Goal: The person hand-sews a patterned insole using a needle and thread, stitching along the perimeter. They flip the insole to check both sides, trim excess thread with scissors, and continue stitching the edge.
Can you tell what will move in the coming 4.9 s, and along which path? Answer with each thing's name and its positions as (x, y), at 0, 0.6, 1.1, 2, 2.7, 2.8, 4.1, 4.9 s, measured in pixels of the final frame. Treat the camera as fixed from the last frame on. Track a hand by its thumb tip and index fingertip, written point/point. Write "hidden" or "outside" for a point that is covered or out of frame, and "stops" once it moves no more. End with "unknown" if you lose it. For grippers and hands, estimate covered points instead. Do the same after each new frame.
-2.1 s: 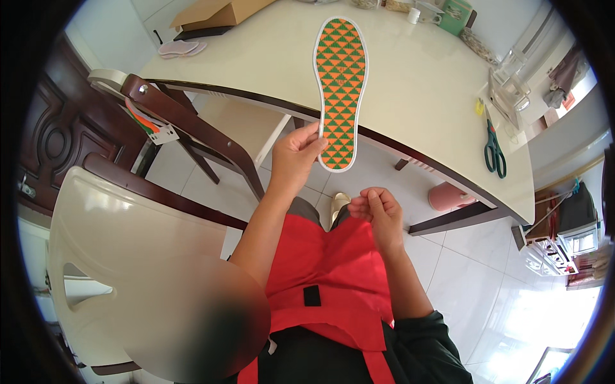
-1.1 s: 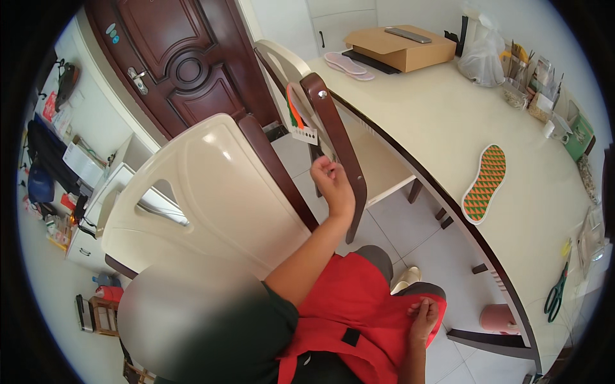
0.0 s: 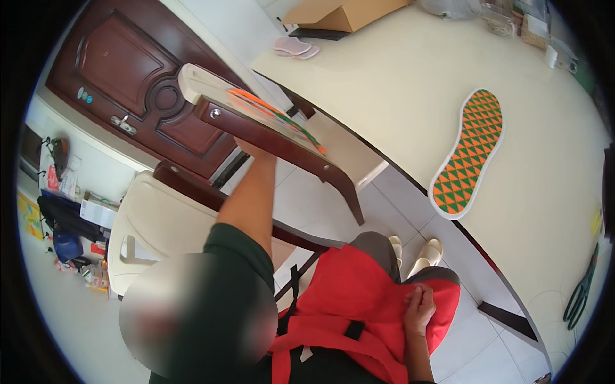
orange and green thread bundle on card: (269, 111) (267, 111) (262, 111) (281, 143) (272, 148) (279, 146) (240, 114) (274, 109)
left hand: (260, 132)/(250, 137) (360, 163)/(359, 157) (326, 135)/(321, 129) (320, 177)/(330, 177) (325, 176)/(332, 176) (326, 178)/(331, 177) (241, 109)/(222, 127) (258, 110)/(260, 99)
right hand: (420, 288)/(415, 287) (417, 285)/(415, 283) (422, 287)/(419, 284) (363, 221)/(369, 218) (339, 177)/(340, 183) (348, 178)/(347, 184) (389, 197)/(384, 199) (400, 169)/(399, 175)

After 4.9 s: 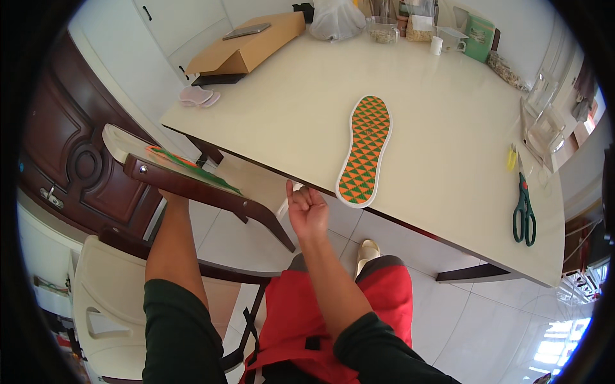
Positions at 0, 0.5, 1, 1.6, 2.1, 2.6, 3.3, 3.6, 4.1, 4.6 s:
orange and green thread bundle on card: (183, 163) (177, 162) (180, 162) (181, 161) (182, 162) (162, 187) stops
green thread strand: hidden hidden hidden hidden hidden hidden (329, 297) (323, 297) (322, 276) (317, 286)
sewing needle: hidden hidden hidden hidden hidden hidden (336, 317) (344, 312) (342, 305) (320, 301)
left hand: (169, 167)/(169, 156) (180, 164)/(173, 158) (182, 161)/(175, 157) (180, 159)/(177, 158) (184, 163)/(172, 162) (207, 208)/(192, 206) (325, 299)/(334, 293) (313, 310)/(325, 311) (308, 288)/(310, 262) (316, 287)/(313, 267)
right hand: (307, 187)/(307, 192) (174, 293)/(174, 283) (320, 250)/(322, 245) (443, 278)/(444, 277) (487, 373)/(491, 371) (435, 301)/(434, 302) (334, 286)/(333, 286) (341, 278)/(337, 280) (353, 279)/(348, 271) (321, 287)/(325, 282)

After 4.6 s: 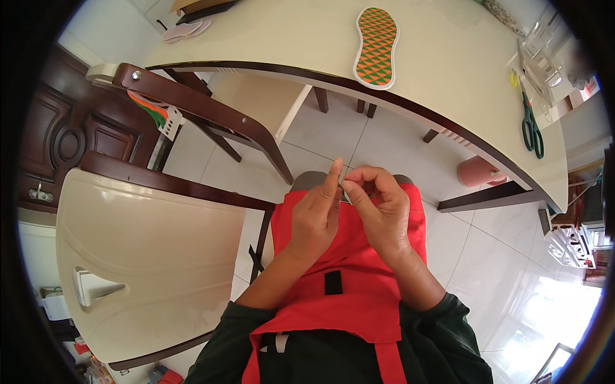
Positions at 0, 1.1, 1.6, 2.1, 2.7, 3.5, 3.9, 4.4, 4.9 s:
green thread strand: (341, 184) (341, 186) (341, 187) (336, 192) (337, 187) (335, 189) (331, 193) (314, 182) (323, 182)
sewing needle: (346, 202) hidden hidden (342, 210) (340, 203) (338, 196) (334, 194) (352, 174) (380, 172)
left hand: (337, 192)/(337, 159) (335, 194)/(338, 165) (335, 195)/(338, 166) (330, 196)/(334, 168) (335, 193)/(338, 168) (321, 198)/(322, 192) (324, 194)/(324, 191) (265, 195)/(270, 186) (263, 185)/(260, 172)
right hand: (346, 185)/(350, 179) (351, 186)/(350, 184) (352, 188)/(350, 185) (347, 192)/(345, 189) (346, 191)/(346, 188) (344, 194)/(348, 189) (341, 197)/(343, 193) (362, 185)/(364, 183) (387, 175)/(388, 174)

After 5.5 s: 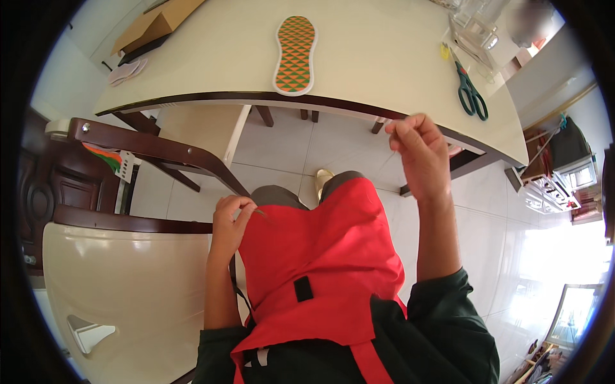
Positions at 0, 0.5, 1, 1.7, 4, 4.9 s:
green and orange patterned insole: (295, 56) (295, 56) (295, 56) (295, 56) (269, 129) (262, 124)
green thread strand: (261, 212) (333, 148) (368, 116) hidden hidden (314, 312)
left hand: (252, 206)/(251, 207) (332, 159)/(344, 140) (272, 146)/(281, 161) (295, 86)/(265, 78) (262, 191)/(266, 175) (257, 188)/(257, 171)
right hand: (400, 126)/(401, 129) (360, 109)/(360, 108) (541, 82)/(535, 80) (506, 135)/(503, 130) (299, 181)/(292, 185) (439, 377)/outside

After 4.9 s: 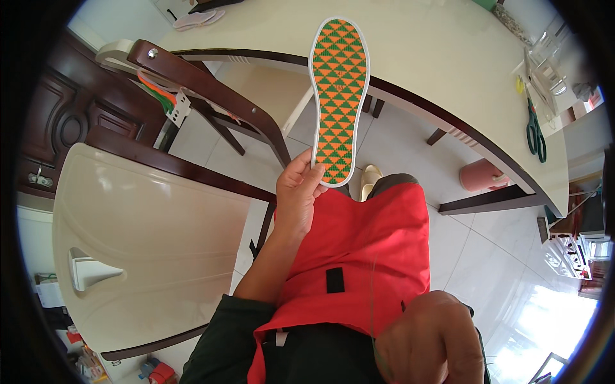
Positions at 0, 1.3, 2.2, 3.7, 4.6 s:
green thread strand: (373, 307) (373, 300) (375, 297) (366, 288) (367, 241)
right hand: outside outside outside outside (377, 169)/(369, 166)

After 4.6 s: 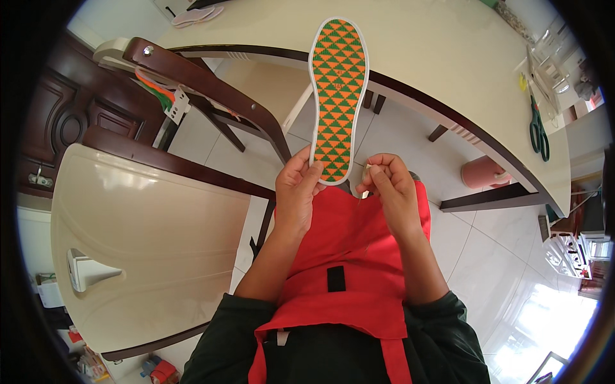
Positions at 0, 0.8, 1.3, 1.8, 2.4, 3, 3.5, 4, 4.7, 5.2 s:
sewing needle: (360, 164) (349, 168) (347, 166) (345, 165) (344, 163) (344, 163) stops
right hand: (377, 167)/(369, 163) (356, 170)/(353, 171) (354, 169)/(351, 171) (352, 168)/(349, 169) (350, 167)/(349, 167) (350, 168)/(348, 168) (350, 168)/(347, 169) (350, 168)/(348, 168) (350, 168)/(348, 170) (352, 164)/(355, 161)

